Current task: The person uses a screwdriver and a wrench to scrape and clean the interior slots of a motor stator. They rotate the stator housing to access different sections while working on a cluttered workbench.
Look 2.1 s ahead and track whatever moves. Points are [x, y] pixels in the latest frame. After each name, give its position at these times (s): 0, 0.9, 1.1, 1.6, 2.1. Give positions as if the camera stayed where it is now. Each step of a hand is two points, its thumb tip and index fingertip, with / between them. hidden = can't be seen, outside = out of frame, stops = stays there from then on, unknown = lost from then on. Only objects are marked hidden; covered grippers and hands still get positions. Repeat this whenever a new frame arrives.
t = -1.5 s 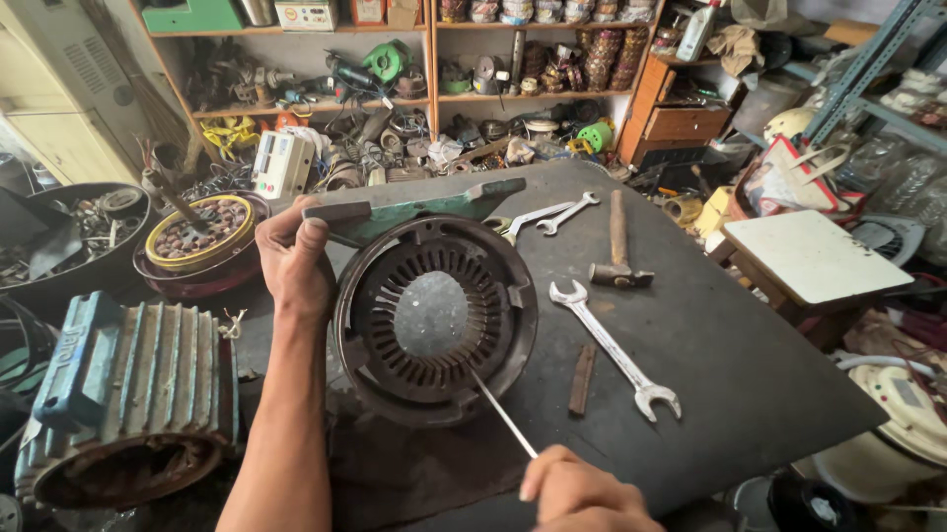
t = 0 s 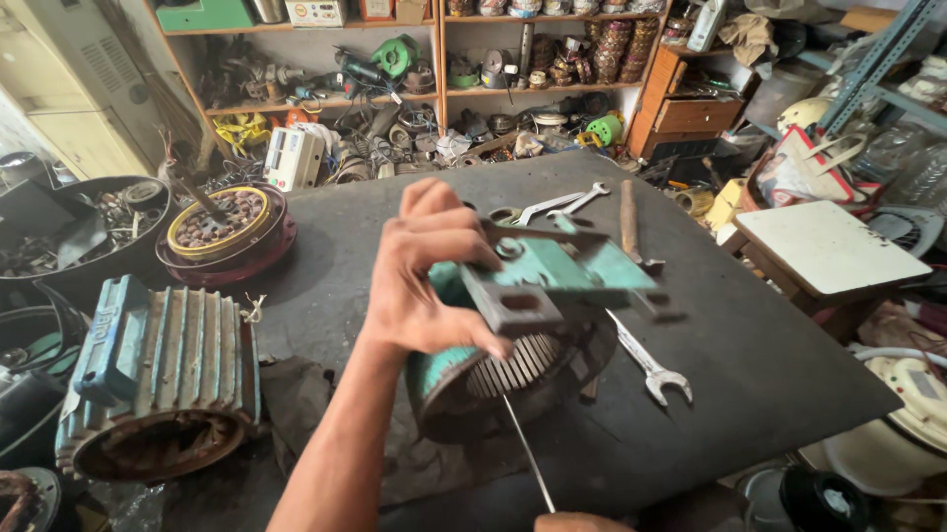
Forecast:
green motor stator housing: [511, 325] [513, 332] [514, 333] [509, 329] [469, 305]
green-handled screwdriver: [536, 473] [539, 466] [542, 461] [544, 446] [535, 434]
left hand: [505, 354]/[481, 266] [512, 373]/[483, 272] [512, 373]/[485, 270] [499, 356]/[476, 261] [403, 252]/[405, 217]
right hand: outside outside/[550, 521] [560, 520]/[546, 525] outside [604, 527]/outside

